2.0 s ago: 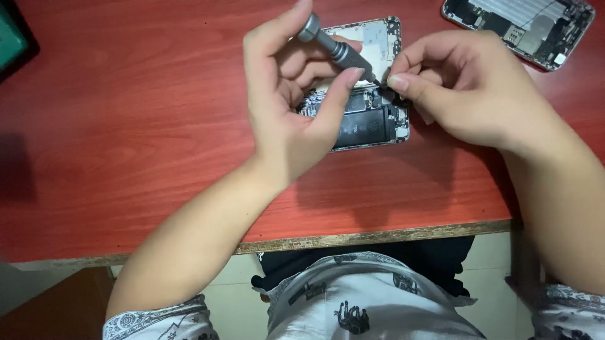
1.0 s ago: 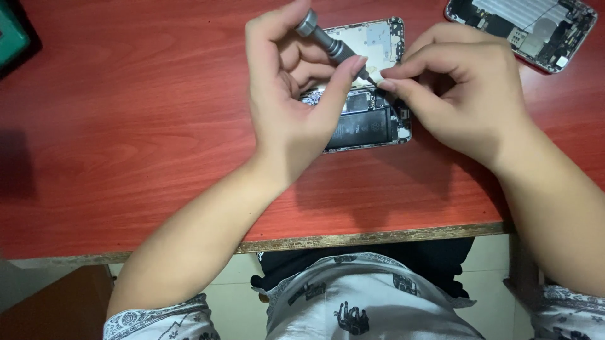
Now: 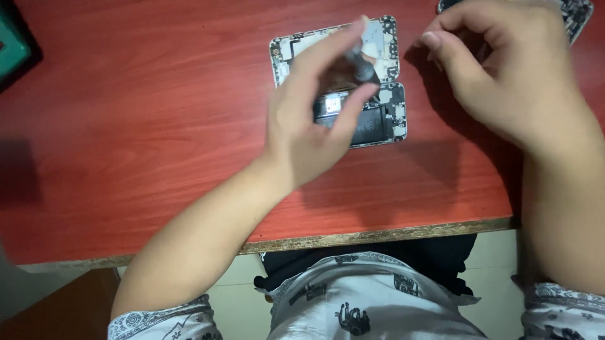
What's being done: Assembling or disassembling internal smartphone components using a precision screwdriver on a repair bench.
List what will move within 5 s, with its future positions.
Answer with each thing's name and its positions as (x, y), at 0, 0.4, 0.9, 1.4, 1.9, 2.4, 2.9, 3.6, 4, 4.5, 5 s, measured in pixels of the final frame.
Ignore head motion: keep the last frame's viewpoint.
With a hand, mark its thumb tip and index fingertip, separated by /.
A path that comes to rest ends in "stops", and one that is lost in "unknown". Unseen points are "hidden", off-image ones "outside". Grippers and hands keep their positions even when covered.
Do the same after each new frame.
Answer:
gray precision screwdriver: (362, 66) (387, 83) (389, 84) (404, 83) (400, 79) (408, 96) (401, 96) (392, 97) (415, 92) (395, 72) (371, 49)
left hand: (371, 86)/(356, 32) (391, 101)/(395, 56) (394, 99)/(396, 61) (402, 100)/(416, 57) (401, 94)/(415, 48) (395, 98)/(430, 70) (364, 121)/(443, 97) (363, 114)/(441, 101) (381, 98)/(441, 100) (400, 98)/(405, 36) (385, 77)/(352, 6)
right hand: (430, 32)/(428, 40) (410, 80)/(420, 77) (409, 82)/(413, 81) (417, 83)/(413, 88) (417, 85)/(417, 85) (429, 81)/(423, 87) (417, 91)/(424, 90) (411, 90)/(423, 89) (429, 86)/(421, 90) (412, 89)/(418, 87) (392, 92)/(404, 91)

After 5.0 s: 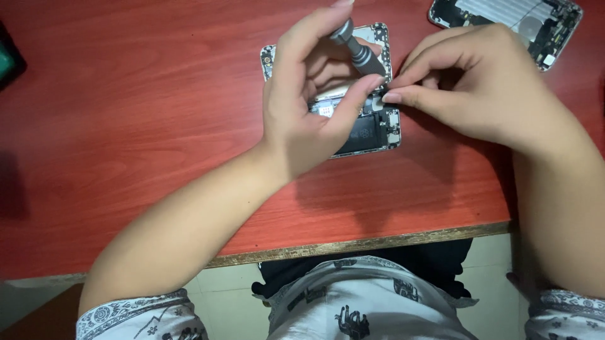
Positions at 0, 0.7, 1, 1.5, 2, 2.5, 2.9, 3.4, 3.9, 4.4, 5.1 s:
gray precision screwdriver: (362, 56) (400, 104) (399, 105) (399, 111) (402, 119) (405, 126) (404, 115) (400, 101) (396, 97) (396, 96) (401, 100)
left hand: (377, 84)/(342, 14) (400, 121)/(418, 81) (400, 121)/(420, 82) (392, 117)/(421, 88) (378, 132)/(434, 119) (365, 120)/(447, 133) (399, 117)/(428, 91) (396, 114)/(418, 74) (398, 112)/(408, 66) (396, 112)/(408, 66) (385, 120)/(435, 100)
right hand: (385, 98)/(397, 96) (418, 81)/(409, 78) (415, 89)/(413, 91) (415, 90)/(411, 93) (425, 97)/(411, 93) (399, 107)/(411, 102) (424, 92)/(411, 94) (414, 92)/(427, 96) (409, 93)/(420, 99) (408, 92)/(425, 98) (428, 98)/(411, 95)

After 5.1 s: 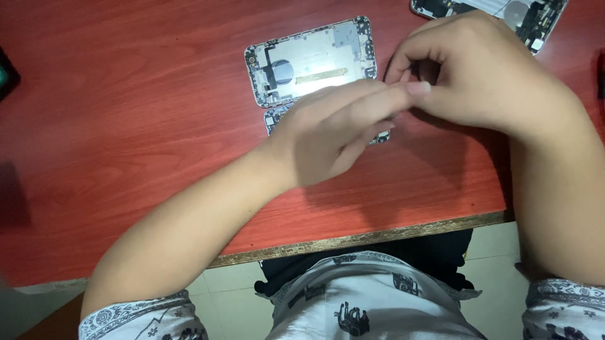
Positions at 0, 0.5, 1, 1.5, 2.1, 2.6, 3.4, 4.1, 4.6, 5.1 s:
gray precision screwdriver: (384, 93) (387, 95) (387, 103) (388, 108) (380, 91) stops
left hand: (371, 113)/(415, 91) (384, 110)/(402, 70) (386, 111)/(404, 75) (387, 112)/(408, 81) (384, 107)/(384, 61) (385, 112)/(393, 65) stops
right hand: (416, 90)/(398, 87) (413, 81)/(413, 87) (406, 80)/(407, 87) (404, 81)/(399, 85) (394, 84)/(418, 85) (404, 83)/(412, 86) (403, 83)/(407, 85) stops

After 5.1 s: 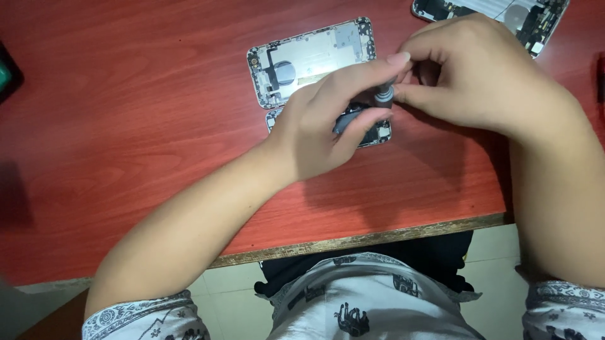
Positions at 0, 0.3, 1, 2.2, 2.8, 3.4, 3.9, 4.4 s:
gray precision screwdriver: (384, 94) (385, 96) (383, 96) (382, 94) (380, 92) (379, 91) (335, 50) (334, 45)
left hand: (387, 110)/(393, 64) (385, 111)/(394, 65) (386, 115)/(394, 68) (383, 111)/(391, 64) (383, 109)/(390, 61) (381, 106)/(390, 59) (359, 77)/(305, 11) (353, 70)/(305, 6)
right hand: (400, 87)/(412, 88) (402, 85)/(415, 89) (399, 86)/(412, 90) (397, 88)/(408, 87) (399, 88)/(409, 93) (398, 88)/(405, 92) (381, 77)/(388, 73) (372, 89)/(378, 87)

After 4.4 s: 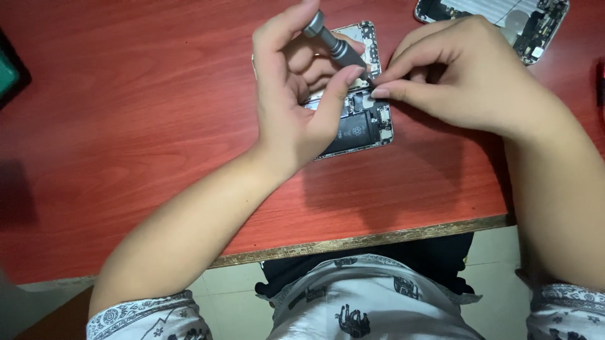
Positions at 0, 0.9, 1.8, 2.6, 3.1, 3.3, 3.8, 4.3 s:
gray precision screwdriver: (339, 49) (387, 101) (395, 118) (393, 99) (391, 98) stops
left hand: (357, 73)/(311, 11) (388, 117)/(400, 75) (378, 121)/(422, 95) (389, 115)/(409, 75) (392, 115)/(404, 68) stops
right hand: (376, 92)/(382, 90) (400, 86)/(411, 87) (420, 92)/(410, 88) (415, 87)/(422, 91) (410, 90)/(419, 90) (411, 87)/(420, 92) (406, 91)/(415, 95) (406, 90)/(413, 96)

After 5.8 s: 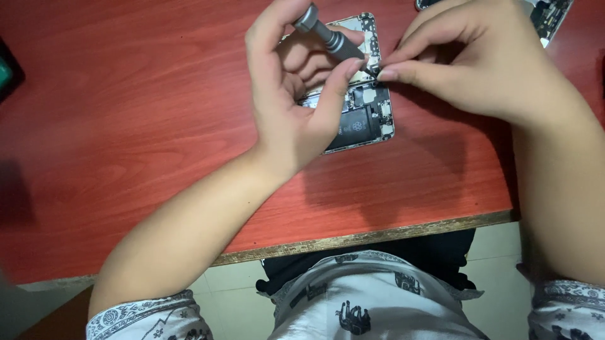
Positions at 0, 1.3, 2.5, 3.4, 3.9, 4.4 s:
gray precision screwdriver: (336, 42) (330, 43) hidden (389, 120) (373, 91) (325, 45)
left hand: (358, 68)/(305, 6) (356, 66)/(291, 7) (365, 140)/(404, 117) (386, 122)/(410, 97) (377, 109)/(375, 55) (346, 66)/(286, 7)
right hand: (378, 74)/(391, 70) (373, 80)/(385, 76) (391, 92)/(401, 91) (399, 92)/(399, 92) (390, 89)/(396, 90) (376, 82)/(383, 77)

